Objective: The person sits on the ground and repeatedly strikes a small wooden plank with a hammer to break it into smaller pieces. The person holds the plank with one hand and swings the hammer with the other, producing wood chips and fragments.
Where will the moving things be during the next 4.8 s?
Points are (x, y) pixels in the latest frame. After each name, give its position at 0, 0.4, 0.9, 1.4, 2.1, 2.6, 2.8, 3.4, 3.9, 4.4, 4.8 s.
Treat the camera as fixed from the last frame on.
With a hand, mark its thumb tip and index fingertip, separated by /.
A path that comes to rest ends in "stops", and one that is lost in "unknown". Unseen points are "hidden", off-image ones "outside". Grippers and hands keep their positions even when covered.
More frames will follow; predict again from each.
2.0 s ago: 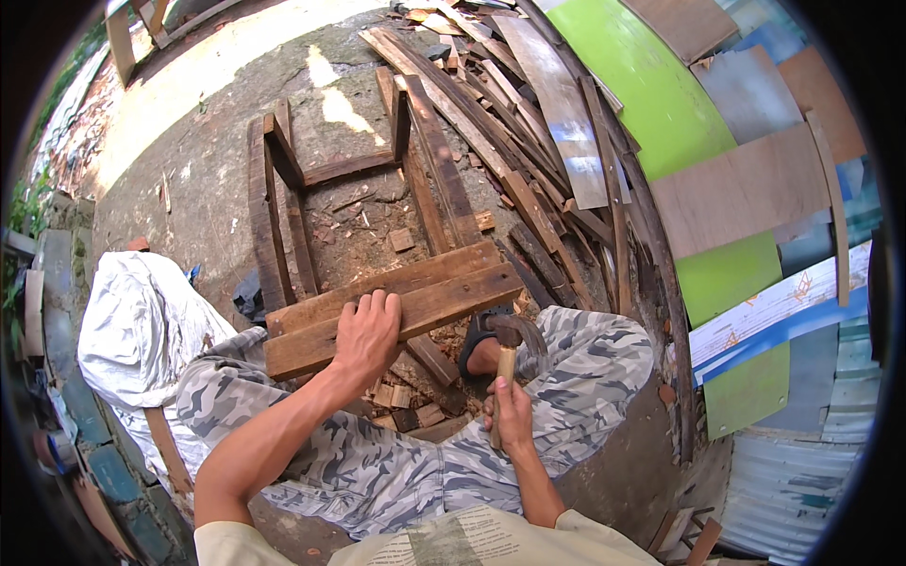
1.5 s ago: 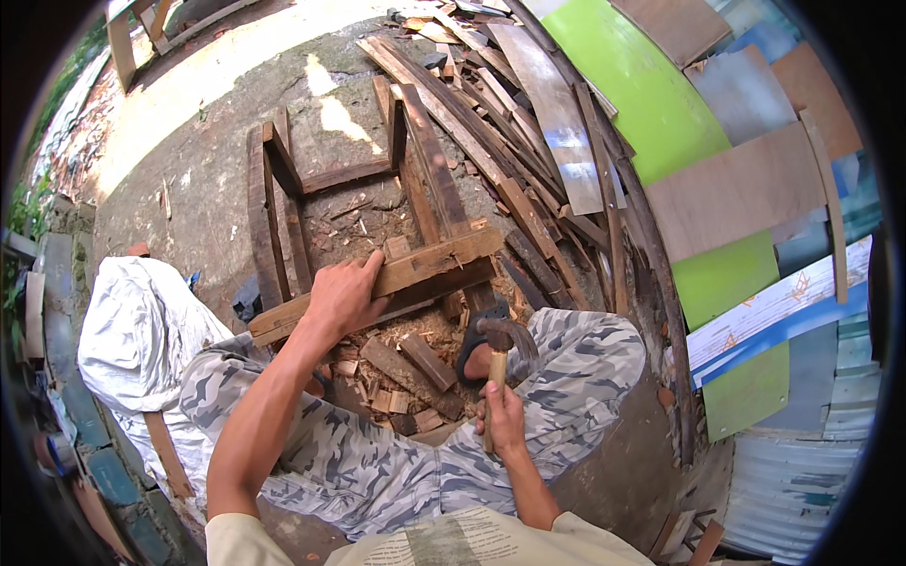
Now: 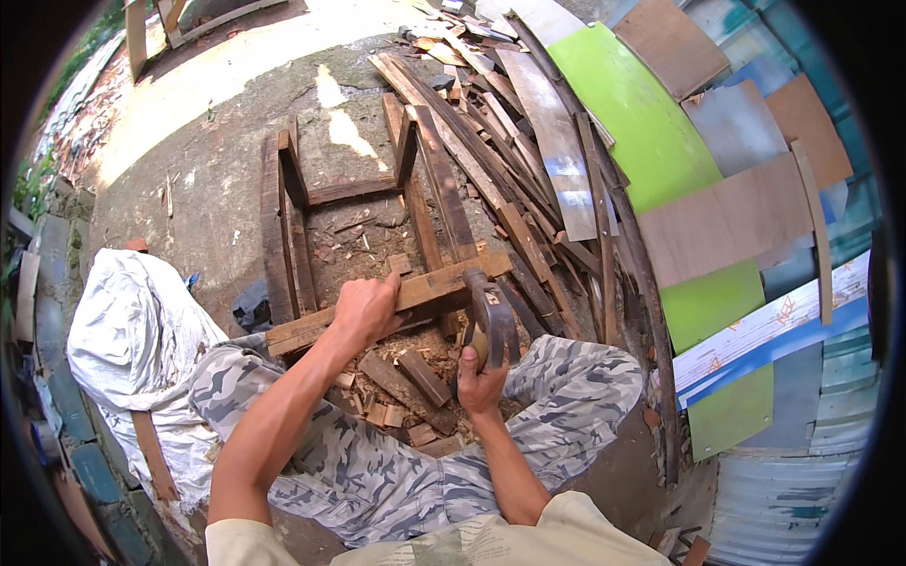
claw hammer with wooden handle: (484, 337) (483, 330) (481, 333) (493, 341) (510, 357) (470, 322) (501, 356) (480, 306) (521, 349) (552, 314) (497, 308)
left hand: (402, 311)/(386, 282) (404, 309)/(386, 285) (399, 311)/(385, 288) (399, 313)/(381, 291) (399, 308)/(381, 286) (399, 306)/(381, 282) (399, 310)/(381, 285) (404, 313)/(381, 287) (412, 300)/(376, 275) (420, 298)/(373, 280) (421, 295)/(371, 285)
right hand: (464, 348)/(465, 346) (469, 349)/(468, 352) (490, 353)/(459, 363) (502, 348)/(466, 363) (488, 356)/(466, 362) (459, 336)/(447, 356) (482, 358)/(460, 365) (481, 326)/(459, 347) (520, 360)/(496, 378) (537, 335)/(515, 342) (489, 320)/(483, 339)

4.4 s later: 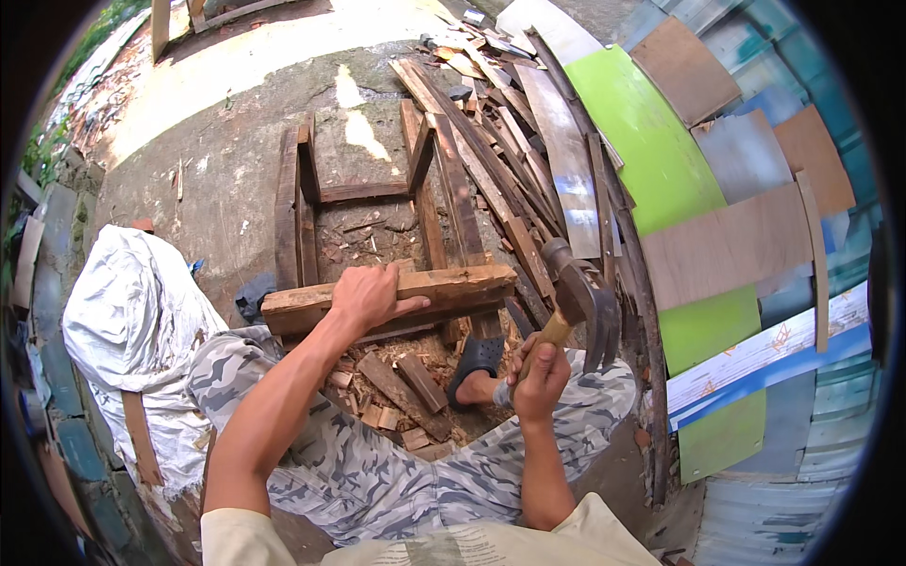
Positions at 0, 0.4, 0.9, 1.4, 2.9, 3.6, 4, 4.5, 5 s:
claw hammer with wooden handle: (559, 325) (504, 318) (489, 304) (494, 306) (515, 318) (498, 340) (527, 357) (484, 307) (484, 296)
right hand: (544, 345)/(521, 352) (496, 329)/(488, 349) (482, 324)/(491, 336) (491, 323)/(500, 341) (507, 337)/(487, 354) (494, 354)/(477, 356) (511, 356)/(480, 356) (488, 322)/(465, 348) (485, 314)/(464, 342)

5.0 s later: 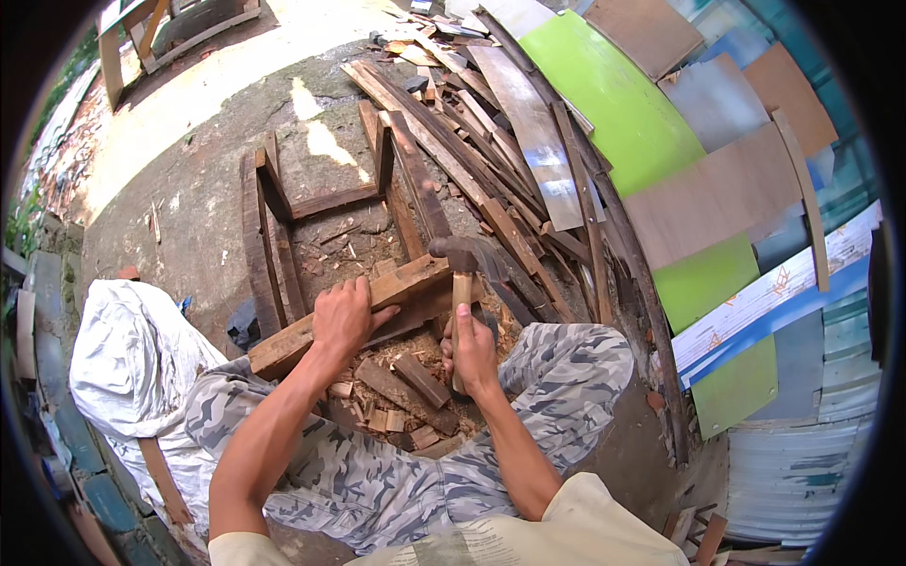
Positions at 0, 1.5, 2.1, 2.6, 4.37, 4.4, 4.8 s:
claw hammer with wooden handle: (463, 290) (511, 299) (476, 316) (458, 295) (544, 259) (543, 259) (508, 267)
short brown wooden plank: (361, 310) (365, 304) (367, 306) (365, 303) (372, 239) (370, 234) (336, 261)
left hand: (396, 309)/(360, 292) (394, 313)/(361, 295) (396, 311)/(364, 293) (395, 309)/(362, 290) (364, 259)/(330, 259) (356, 256)/(330, 258) (313, 246)/(361, 288)
right hand: (465, 308)/(451, 339) (502, 322)/(476, 337) (476, 328)/(461, 339) (455, 316)/(456, 332) (527, 277)/(520, 301) (523, 277)/(518, 300) (486, 290)/(488, 303)

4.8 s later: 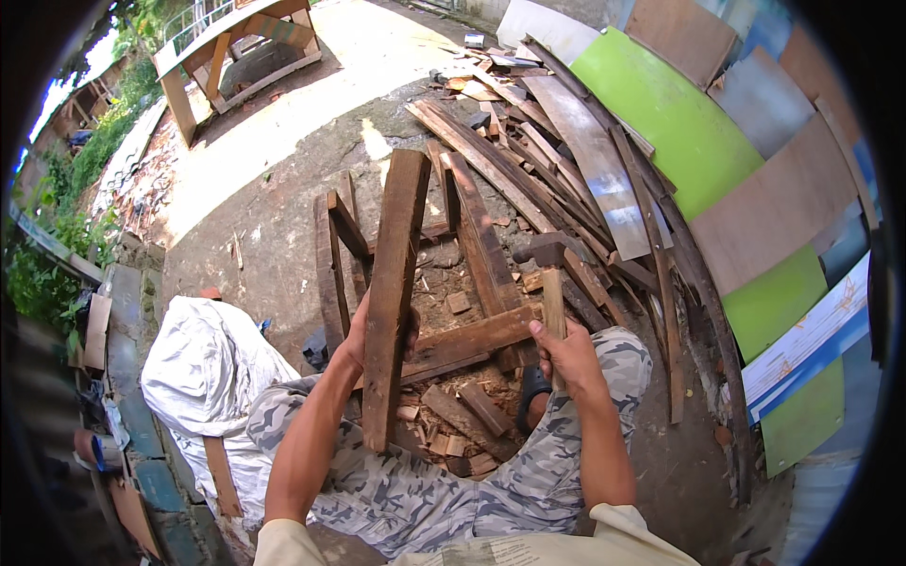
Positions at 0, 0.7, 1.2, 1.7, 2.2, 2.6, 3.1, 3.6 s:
claw hammer with wooden handle: (553, 297) (529, 304) (554, 305) (576, 296) (573, 307) (509, 343) (492, 352) (474, 339)
short brown wooden plank: (392, 294) (451, 360) (490, 317) (453, 322) (445, 339) (443, 341) (442, 345) (438, 348)
left hand: (371, 281)/(415, 318) (440, 327)/(465, 359) (445, 386)/(435, 330) (414, 366)/(410, 317) (422, 372)/(421, 323) (431, 370)/(424, 321) (449, 355)/(445, 318) (447, 356)/(436, 317)
right hand: (531, 321)/(535, 333) (496, 319)/(499, 323) (533, 294)/(530, 309) (554, 307)/(557, 325) (552, 336)/(557, 324) (528, 382)/(512, 360) (517, 353)/(491, 343) (456, 340)/(465, 339)

